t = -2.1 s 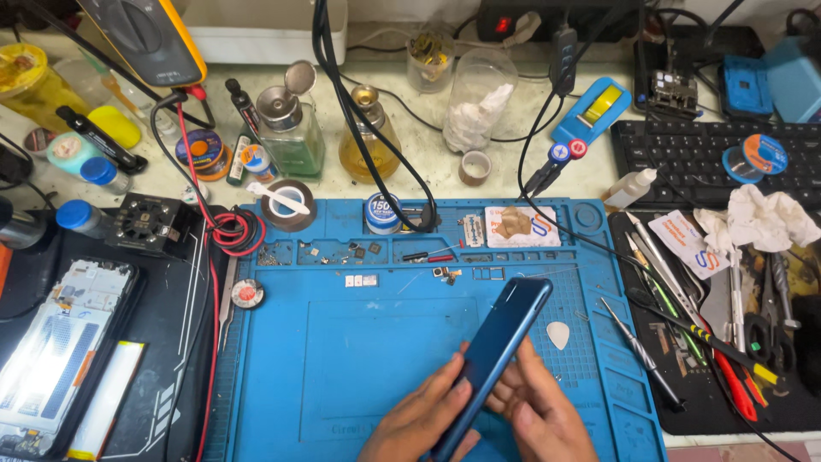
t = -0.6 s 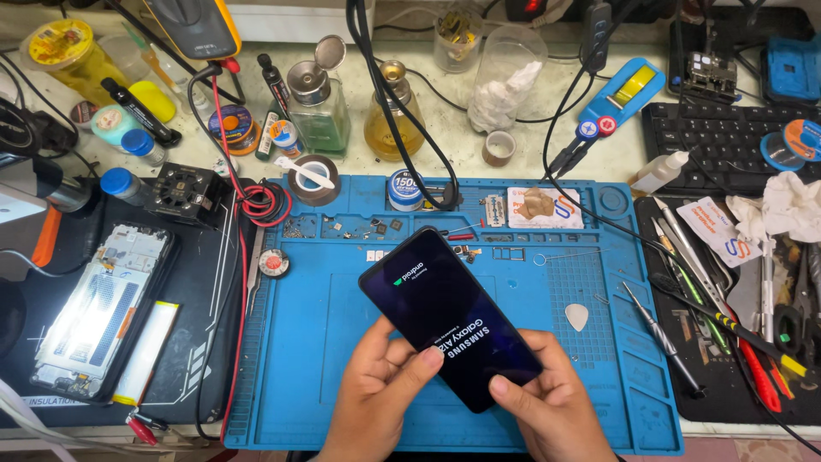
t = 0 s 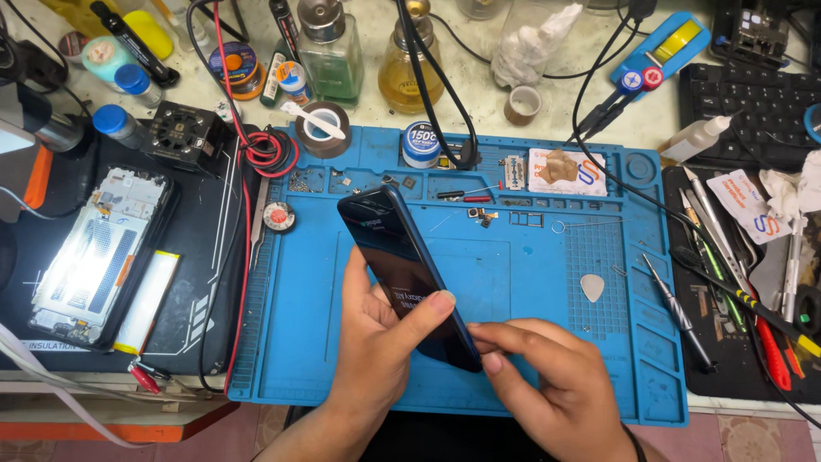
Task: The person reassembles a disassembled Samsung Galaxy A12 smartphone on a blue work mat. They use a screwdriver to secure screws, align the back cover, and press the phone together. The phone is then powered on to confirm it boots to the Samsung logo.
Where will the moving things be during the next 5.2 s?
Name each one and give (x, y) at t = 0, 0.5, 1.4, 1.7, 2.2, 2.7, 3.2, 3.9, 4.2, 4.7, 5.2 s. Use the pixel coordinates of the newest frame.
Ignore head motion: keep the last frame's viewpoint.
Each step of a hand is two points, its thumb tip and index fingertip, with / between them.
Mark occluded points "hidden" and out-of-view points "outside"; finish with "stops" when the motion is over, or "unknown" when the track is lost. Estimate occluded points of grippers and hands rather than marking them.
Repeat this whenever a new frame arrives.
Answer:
dark blue Samsung smartphone: (410, 277) (410, 277) (414, 282) (414, 280) (427, 286) (440, 290) (441, 292) (445, 295) (446, 297) (422, 297) (427, 309)
left hand: (444, 301)/(397, 228) (452, 301)/(404, 227) (458, 304)/(415, 240) (460, 306)/(417, 240) (464, 312)/(421, 229) (468, 312)/(434, 235) (468, 308)/(443, 241) (490, 337)/(453, 246) (489, 342)/(448, 248) (467, 337)/(418, 261) (453, 334)/(443, 305)
right hand: (486, 362)/(475, 329) (479, 358)/(476, 332) (478, 360)/(477, 338) (476, 359)/(474, 335) (475, 363)/(470, 311) (479, 346)/(474, 299) (473, 313)/(467, 219) (491, 262)/(476, 232) (500, 278)/(478, 241) (553, 285)/(546, 246) (598, 303)/(597, 275)

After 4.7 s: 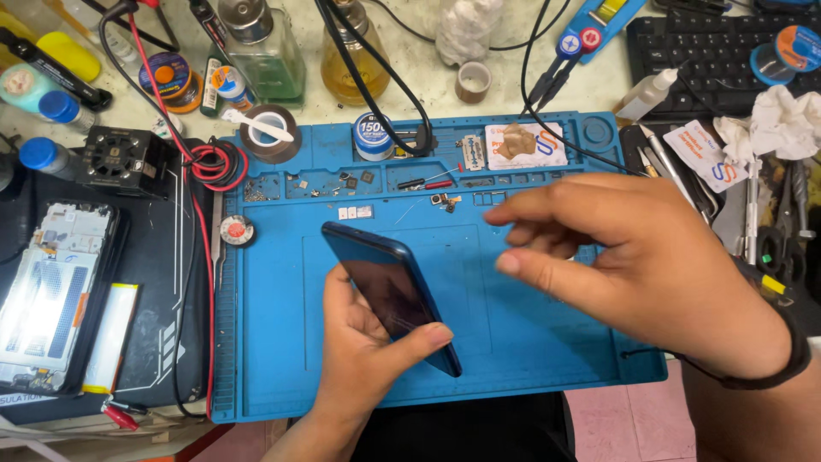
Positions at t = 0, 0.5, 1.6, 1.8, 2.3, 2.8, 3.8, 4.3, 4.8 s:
dark blue Samsung smartphone: (391, 295) (400, 305) (461, 315) (475, 315) (484, 309) (486, 315) (488, 329) (494, 321) (492, 322)
gray pry pick: hidden hidden (579, 269) (584, 264) hidden hidden (576, 373) (588, 363) (530, 359)
left hand: (440, 330)/(384, 257) (429, 327)/(417, 298) (496, 350)/(499, 314) (503, 348)/(506, 313) (522, 342)/(514, 309) (526, 347)/(519, 311) (526, 358)/(527, 324) (532, 355)/(523, 317) (524, 354)/(523, 317)
right hand: (518, 269)/(508, 228) (573, 276)/(569, 248) (574, 280)/(574, 249) (572, 274)/(578, 243) (571, 318)/(570, 296) (565, 330)/(570, 310) (552, 335)/(564, 323) (579, 332)/(586, 314) (568, 336)/(559, 316)

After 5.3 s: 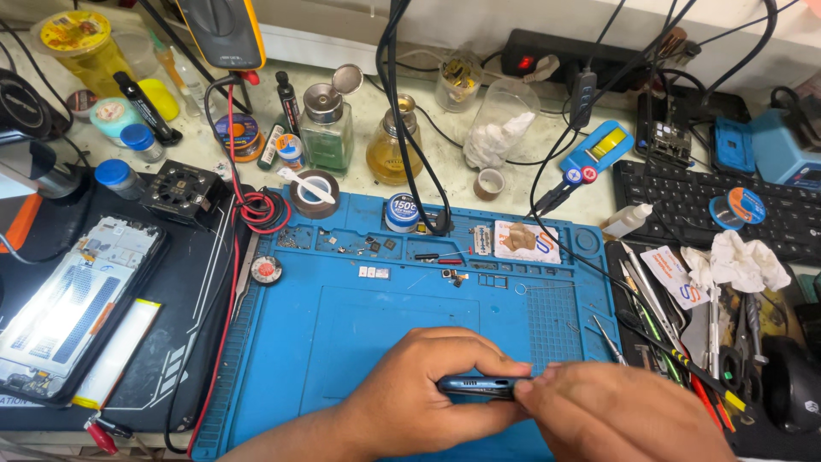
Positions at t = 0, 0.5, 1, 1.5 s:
gray pry pick: (543, 405) (559, 414) (494, 395) (489, 392)
right hand: (537, 413)/(531, 389) (556, 419)/(554, 379) (516, 406)/(506, 388) (508, 399)/(497, 380)

